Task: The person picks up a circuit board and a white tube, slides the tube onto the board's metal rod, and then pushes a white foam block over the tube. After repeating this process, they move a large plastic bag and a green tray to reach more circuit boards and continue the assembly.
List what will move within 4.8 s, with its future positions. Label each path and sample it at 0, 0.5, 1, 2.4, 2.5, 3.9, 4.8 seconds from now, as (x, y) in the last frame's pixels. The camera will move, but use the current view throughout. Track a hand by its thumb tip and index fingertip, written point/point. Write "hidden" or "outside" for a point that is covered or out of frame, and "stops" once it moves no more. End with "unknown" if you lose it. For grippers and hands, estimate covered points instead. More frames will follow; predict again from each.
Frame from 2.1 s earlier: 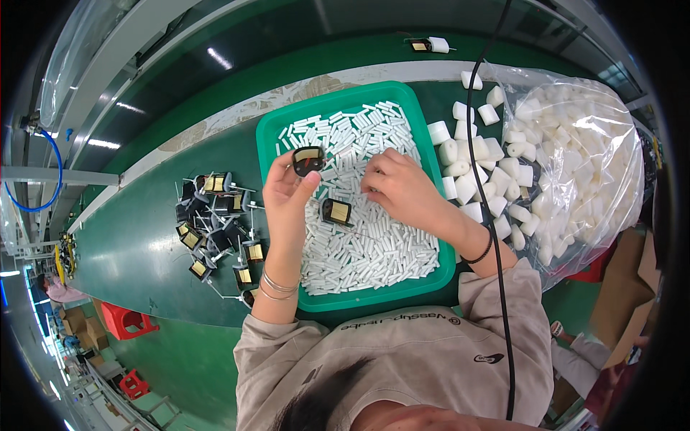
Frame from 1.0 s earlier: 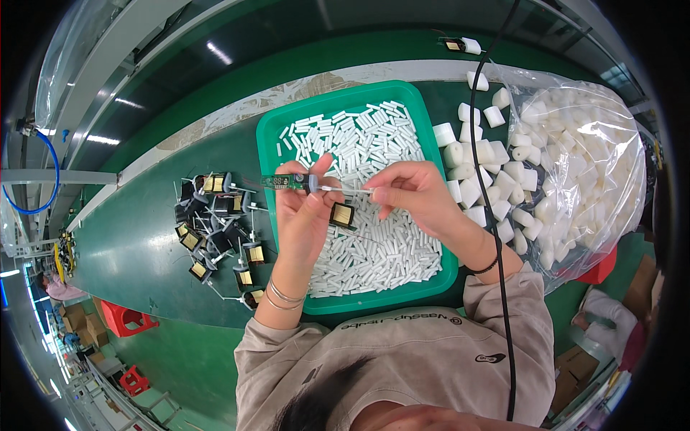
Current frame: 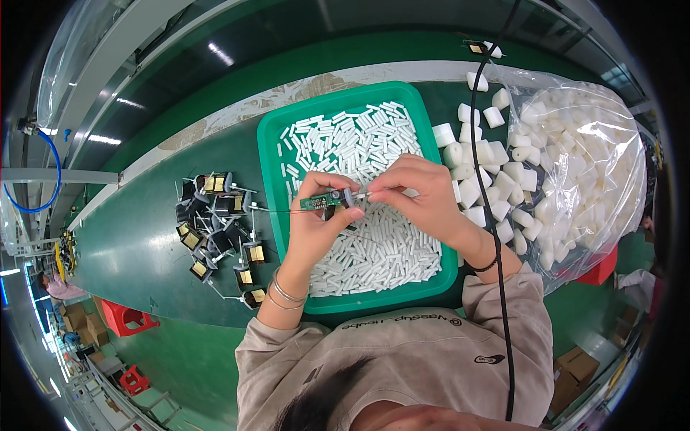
circuit board with battery and rod: (327, 200) (333, 190) (322, 189) (282, 181) (272, 178) (297, 186) (325, 197)
white foam block: hidden hidden (463, 143) (272, 39) (272, 39) (367, 170) (349, 188)
small white tube: (363, 195) (361, 192) (356, 188) (327, 172) (318, 168) hidden hidden
left hand: (363, 208)/(341, 181) (363, 200)/(344, 181) (355, 193)/(335, 177) (321, 183)/(299, 164) (312, 177)/(289, 160) (322, 187)/(310, 168) (357, 205)/(342, 181)
right hand: (377, 194)/(377, 183) (385, 190)/(385, 181) (464, 149)/(464, 133) (396, 126)/(392, 116) (369, 91)/(365, 72) (378, 175)/(379, 147) (369, 194)/(367, 157)

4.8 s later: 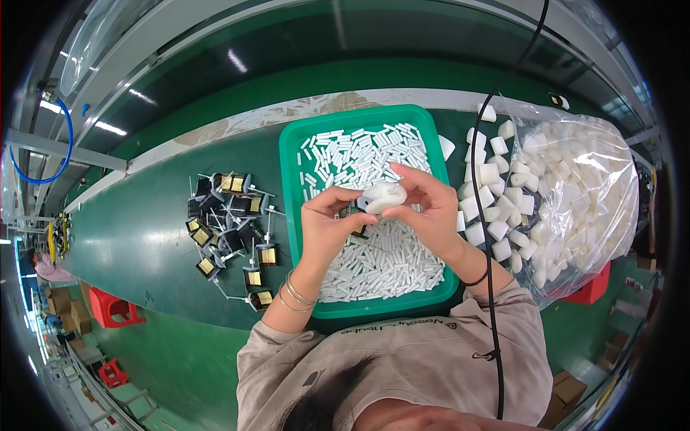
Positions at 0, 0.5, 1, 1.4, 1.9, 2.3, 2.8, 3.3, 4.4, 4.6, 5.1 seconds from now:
circuit board with battery and rod: (361, 203) (403, 148) (363, 78) stops
circuit board with battery and rod: (359, 230) (359, 230) (359, 230) (359, 230) (361, 195) (345, 188) (345, 194) (359, 209) (349, 196) (350, 194) (345, 191)
white foam block: (384, 196) (422, 147) (379, 69) stops
white foam block: (446, 147) (446, 147) (446, 147) (446, 147) (446, 147) (446, 147) (446, 147) (446, 147) (448, 154) (451, 160) (391, 199)
small white tube: hidden hidden hidden hidden hidden hidden (415, 188) (392, 202) (376, 190) (374, 188) hidden
left hand: (375, 216)/(363, 192) (403, 161)/(396, 149) (332, 64)/(295, 44) (337, 231)/(350, 207) (367, 200)/(368, 179) (362, 188)/(352, 166) (360, 198)/(354, 176) (382, 218)/(371, 193) (368, 201)/(357, 179) (366, 200)/(355, 178) (354, 196)/(344, 177)
right hand: (389, 206)/(391, 173) (413, 169)/(422, 134) (445, 130)/(464, 109) (431, 110)/(433, 85) (431, 208)/(432, 198) (413, 202)/(411, 201) (419, 189)/(410, 179) (407, 199)/(406, 191) (446, 153)/(452, 142) (450, 162)/(453, 147) (396, 200)/(392, 169)

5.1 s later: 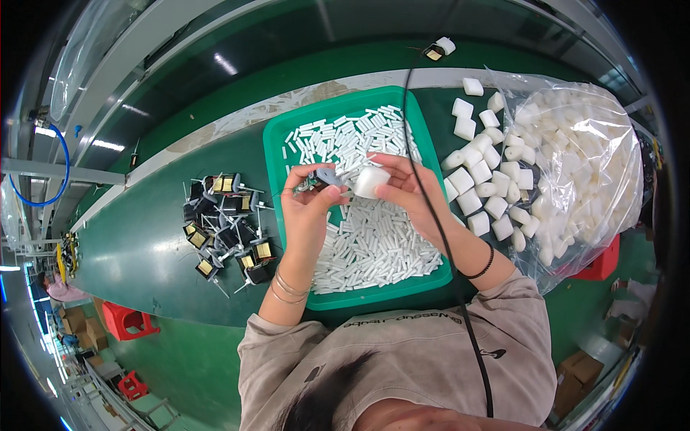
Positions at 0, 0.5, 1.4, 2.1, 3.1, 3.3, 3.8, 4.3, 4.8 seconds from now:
circuit board with battery and rod: (320, 179) (327, 185) (371, 138) (318, 56) (318, 56) (318, 56) (318, 56) (368, 24) (396, 38)
circuit board with battery and rod: hidden hidden hidden hidden (234, 160) (294, 184) (327, 58) (371, 43) (356, 29)
white foam block: (371, 182) (366, 179) (400, 130) (364, 48) (364, 48) (364, 48) (364, 48) (383, 26) (397, 31)
left hand: (336, 184)/(325, 166) (347, 190)/(330, 170) (391, 147)/(382, 122) (257, 96)/(248, 90) (235, 160)/(234, 134) (307, 185)/(292, 155) (323, 43)/(338, 51) (372, 31)/(372, 41) (356, 20)/(361, 25)
right hand: (380, 184)/(373, 152) (374, 185)/(378, 159) (402, 147)/(417, 112) (450, 124)/(461, 91) (376, 189)/(380, 183) (380, 185)/(382, 179) (396, 59)/(388, 32) (386, 54)/(379, 37) (379, 66)/(378, 29)

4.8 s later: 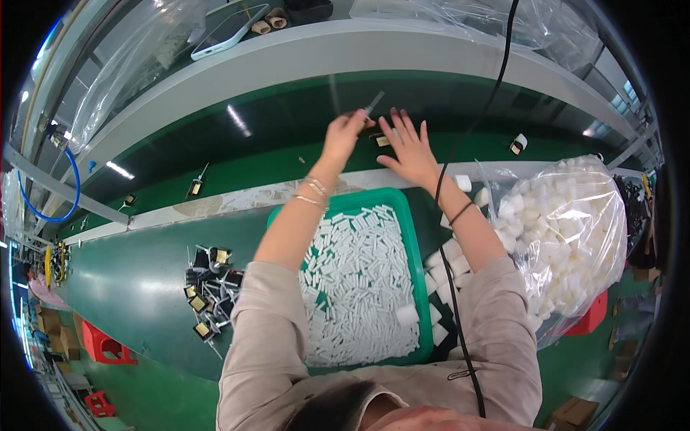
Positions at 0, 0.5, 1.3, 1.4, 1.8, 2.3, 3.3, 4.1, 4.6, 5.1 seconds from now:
circuit board with battery and rod: (361, 119) (305, 279) (290, 293) (288, 294) (292, 297) (300, 299) (296, 297) (301, 290) (322, 294) (307, 295)
white foam block: (398, 145) (416, 172) stops
white foam block: hidden hidden hidden hidden hidden hidden hidden (434, 271) (395, 291) (337, 296)
small white tube: hidden hidden (352, 263) (352, 263) (355, 265) (348, 277) (324, 279) (319, 267) (340, 270) hidden
left hand: (362, 110)/(366, 113) (321, 256)/(304, 230) (311, 279)/(294, 255) (311, 280)/(293, 256) (315, 283)/(296, 260) (321, 289)/(307, 267) (322, 286)/(308, 264) (311, 277)/(295, 255) (328, 281)/(315, 252) (324, 282)/(304, 258)
right hand: (379, 157)/(381, 119) (363, 282)/(367, 276) (362, 264)/(362, 259) (363, 264)/(363, 258) (367, 265)/(366, 262) (363, 274)/(360, 272) (344, 281)/(334, 273) (444, 267)/(439, 245) (393, 267)/(381, 250) (349, 279)/(346, 255)

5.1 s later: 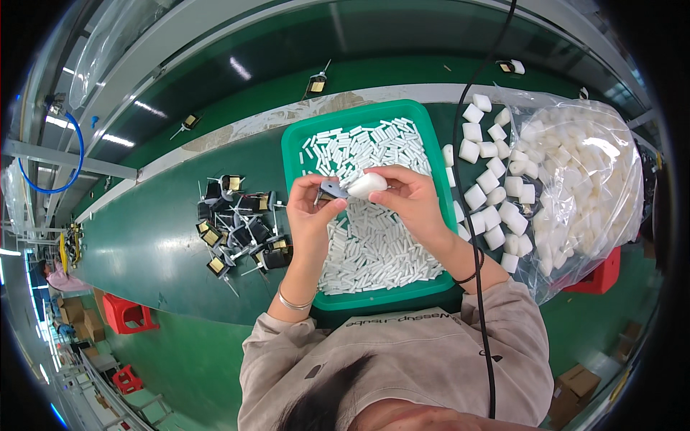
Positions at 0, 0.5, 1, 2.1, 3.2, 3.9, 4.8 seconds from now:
circuit board with battery and rod: (331, 192) (341, 201) (353, 198) (513, 69) stops
circuit board with battery and rod: (317, 84) (317, 84) (317, 84) (366, 53) (329, 180) (351, 189) (339, 186)
white foam block: (367, 185) (366, 194) (388, 183) (523, 67) stops
small white tube: hidden hidden hidden hidden (378, 169) (364, 197) (356, 183)
left hand: (346, 199)/(324, 174) (360, 210)/(335, 186) (379, 199)/(365, 177) (375, 50)/(353, 50) (345, 195)/(318, 171) (362, 205)/(345, 181) (356, 197)/(332, 169)
right hand: (373, 194)/(369, 169) (374, 204)/(375, 176) (384, 192)/(392, 166) (399, 177)/(399, 163) (384, 172)/(379, 162) (376, 201)/(374, 189) (453, 152)/(456, 143)

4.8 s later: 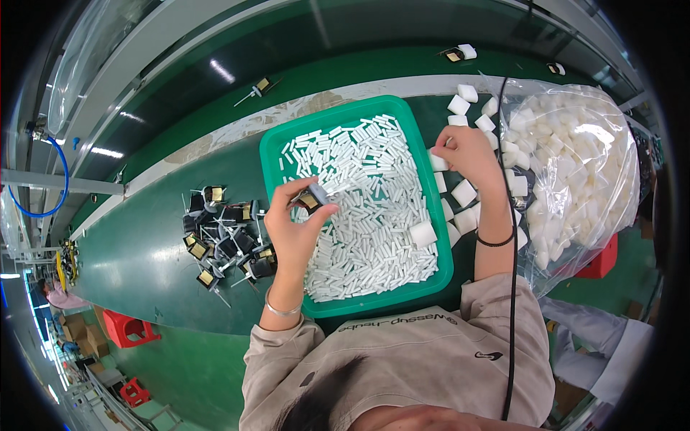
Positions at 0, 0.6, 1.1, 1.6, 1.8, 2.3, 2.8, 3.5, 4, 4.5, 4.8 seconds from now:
circuit board with battery and rod: (312, 198) (310, 202) (307, 207) (355, 156) (374, 77) (377, 61) stops
circuit board with battery and rod: (261, 86) (261, 86) (261, 86) (261, 86) (261, 86) (327, 63) (245, 174) (292, 196) (322, 209) (323, 208) (325, 217)
white foam block: (439, 159) (338, 183) (334, 197) (381, 145) (387, 59) (389, 51) stops
small white tube: hidden hidden hidden hidden hidden hidden hidden (361, 183) (354, 201) (352, 204) (355, 210)
left hand: (337, 202)/(310, 175) (327, 203)/(312, 184) (335, 213)/(314, 193) (373, 166)/(363, 142) (375, 76)/(366, 68) (324, 73)/(311, 60) (343, 146)/(331, 126) (325, 199)/(312, 184) (348, 214)/(336, 192) (349, 217)/(335, 195) (351, 224)/(336, 197)
right hand: (438, 146)/(440, 137) (353, 187)/(350, 165) (353, 200)/(350, 181) (381, 165)/(393, 133) (443, 124)/(466, 95) (379, 179)/(375, 155) (372, 190)/(370, 182) (371, 185)/(364, 177) (368, 195)/(365, 184) (362, 209)/(362, 197) (366, 210)/(368, 197)

